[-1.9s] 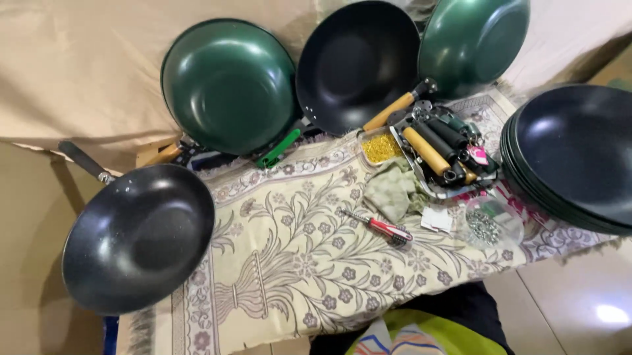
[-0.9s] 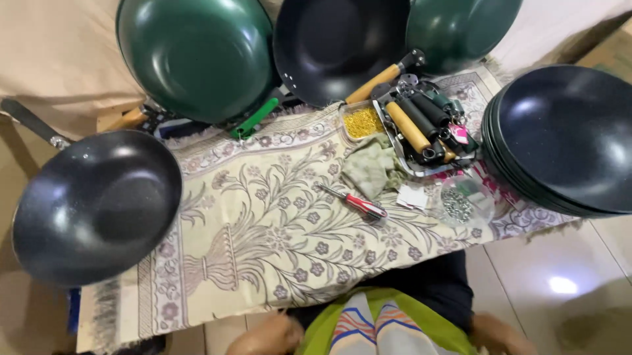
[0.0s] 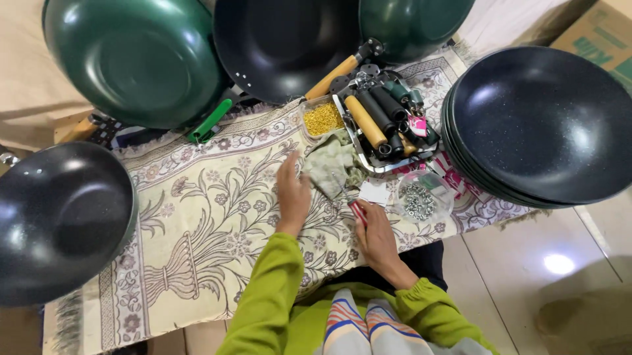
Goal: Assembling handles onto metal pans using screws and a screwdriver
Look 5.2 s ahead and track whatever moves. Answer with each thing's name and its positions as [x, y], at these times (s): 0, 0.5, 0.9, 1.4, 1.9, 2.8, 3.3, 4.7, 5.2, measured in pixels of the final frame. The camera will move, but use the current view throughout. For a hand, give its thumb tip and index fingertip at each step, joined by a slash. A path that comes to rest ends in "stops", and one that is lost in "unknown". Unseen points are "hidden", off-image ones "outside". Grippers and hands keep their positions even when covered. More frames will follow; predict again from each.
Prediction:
red-handled screwdriver: [355, 209] [342, 183] [337, 163] [360, 167] stops
pale green rag: [332, 166] [306, 188] [313, 188] [322, 170] [319, 157] [331, 163] [331, 163] [327, 163] [317, 166]
left hand: [310, 174]/[301, 151] [294, 206]/[292, 195] [340, 226]/[338, 201] [337, 219]/[334, 199] [328, 203]/[319, 179] [348, 218]/[348, 192] [348, 218]/[348, 193] [357, 203]/[348, 172] [316, 191]/[314, 173]
right hand: [357, 220]/[355, 202] [348, 201]/[343, 185] [342, 185]/[339, 168] [336, 206]/[331, 186] [331, 183]/[327, 169] [406, 213]/[412, 200] [412, 212]/[409, 209] [410, 220]/[442, 195] [388, 208]/[406, 184]

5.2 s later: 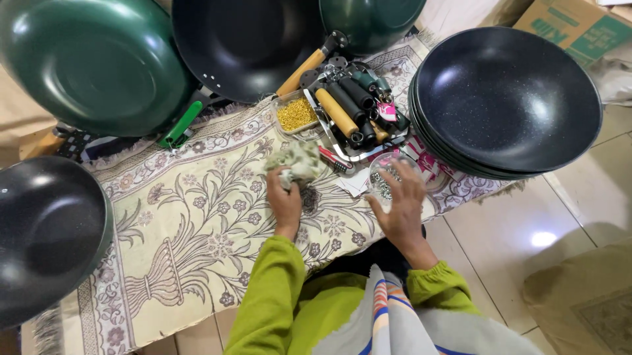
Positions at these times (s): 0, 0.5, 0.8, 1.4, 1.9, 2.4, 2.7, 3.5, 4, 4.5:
red-handled screwdriver: [329, 156] [319, 152] [319, 151] [319, 152] [334, 159] [350, 166] stops
pale green rag: [294, 164] [287, 159] [282, 160] [281, 160] [296, 160] [306, 155] [306, 148] [310, 158] stops
left hand: [296, 188]/[291, 170] [274, 187]/[265, 165] [271, 184]/[264, 165] [273, 184]/[274, 168] [329, 189]/[320, 168] [336, 181]/[336, 167] [334, 178]/[332, 157] [385, 205]/[375, 189] [382, 211]/[367, 182] [370, 207]/[356, 189]
right hand: [364, 196]/[379, 170] [326, 172]/[321, 159] [326, 160]/[323, 158] [325, 163]/[321, 159] [334, 171]/[329, 162] [365, 195]/[363, 180] [429, 179]/[428, 168] [379, 202]/[374, 193] [386, 205]/[379, 184] [390, 191]/[383, 188]

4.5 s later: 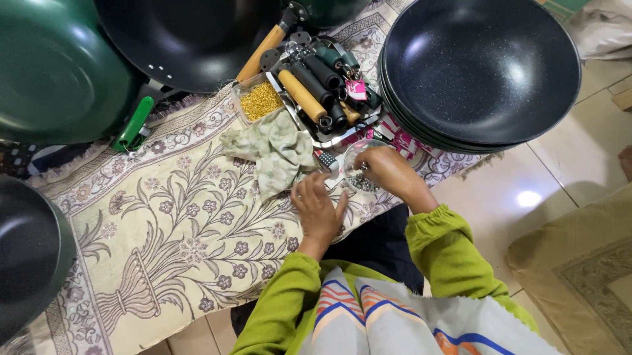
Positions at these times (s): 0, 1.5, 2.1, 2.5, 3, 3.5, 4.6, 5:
left hand: [346, 193]/[329, 176] [343, 159]/[362, 151] [343, 162]/[362, 153] [343, 161]/[363, 151] [338, 159]/[359, 147] [335, 156]/[358, 143] [277, 187]/[278, 174] [292, 173]/[290, 155]
right hand: [366, 174]/[358, 172] [363, 159]/[356, 152] [363, 159]/[359, 152] [363, 162]/[360, 155] [363, 161]/[358, 156] [361, 166]/[356, 160] [368, 168]/[371, 163] [363, 173]/[362, 170]

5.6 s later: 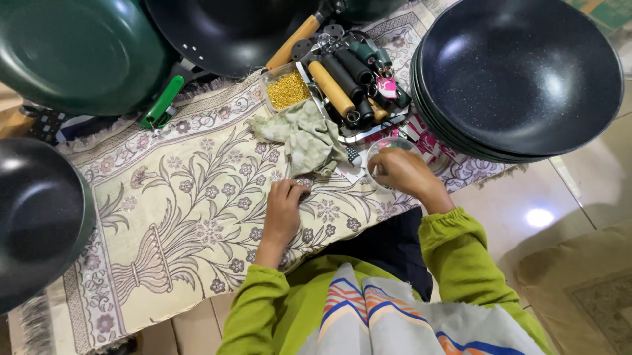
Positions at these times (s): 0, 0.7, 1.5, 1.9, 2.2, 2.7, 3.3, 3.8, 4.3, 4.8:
left hand: [299, 193]/[306, 194] [374, 205]/[376, 179] [371, 203]/[374, 176] [370, 204]/[375, 176] [370, 204]/[374, 176] [369, 204]/[374, 176] [334, 199]/[331, 175] [289, 208]/[288, 194] [315, 197]/[310, 176] [375, 211]/[380, 183]
right hand: [378, 180]/[374, 173] [380, 171]/[376, 164] [376, 175]/[373, 172] [376, 177]/[374, 173] [375, 178]/[372, 172] [372, 178]/[375, 174] [352, 174]/[352, 170] [299, 198]/[302, 195] [365, 163]/[364, 160] [383, 180]/[376, 173]

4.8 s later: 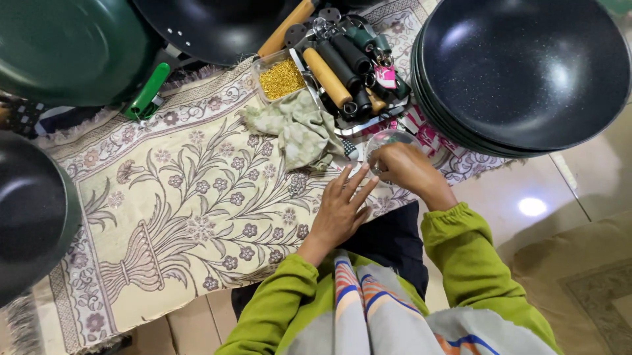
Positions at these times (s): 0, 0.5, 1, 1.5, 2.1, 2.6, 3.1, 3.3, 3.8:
left hand: [373, 208]/[379, 179] [371, 209]/[378, 179] [371, 210]/[379, 180] [370, 209]/[379, 181] [370, 209]/[379, 180] [370, 209]/[379, 180] [367, 207]/[370, 177] [330, 199]/[320, 169] [297, 199]/[290, 185]
right hand: [381, 176]/[375, 168] [375, 174]/[373, 171] [374, 172]/[373, 167] [385, 155]/[381, 151] [382, 161]/[385, 163] [390, 155]/[389, 159] [378, 156]/[376, 153] [349, 165]/[344, 160] [304, 188]/[302, 185]

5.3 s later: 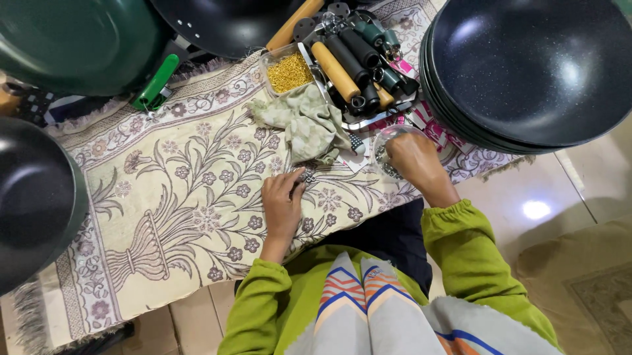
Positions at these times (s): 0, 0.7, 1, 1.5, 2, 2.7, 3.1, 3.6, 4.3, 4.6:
red-handled screwdriver: [354, 141] [354, 141] [354, 141] [354, 141] [354, 141] [354, 141] [337, 128] [334, 124] [338, 134] [338, 134]
pale green rag: [305, 121] [305, 121] [305, 121] [305, 121] [305, 121] [289, 121] [294, 118] [295, 117] [295, 119] [290, 119]
left hand: [305, 184]/[305, 169] [302, 182]/[304, 170] [300, 181]/[302, 168] [302, 181]/[302, 167] [298, 178]/[289, 162] [293, 160]/[302, 143] [296, 130]/[282, 108] [318, 140]/[322, 123] [324, 132]/[317, 111] [330, 127]/[324, 105]
right hand: [393, 158]/[396, 161] [320, 187]/[323, 182] [315, 178]/[315, 174] [318, 175]/[314, 171] [318, 163]/[321, 137] [317, 156]/[309, 151] [347, 147]/[344, 147] [343, 144]/[339, 142] [361, 99]/[372, 83] [354, 85]/[374, 72]

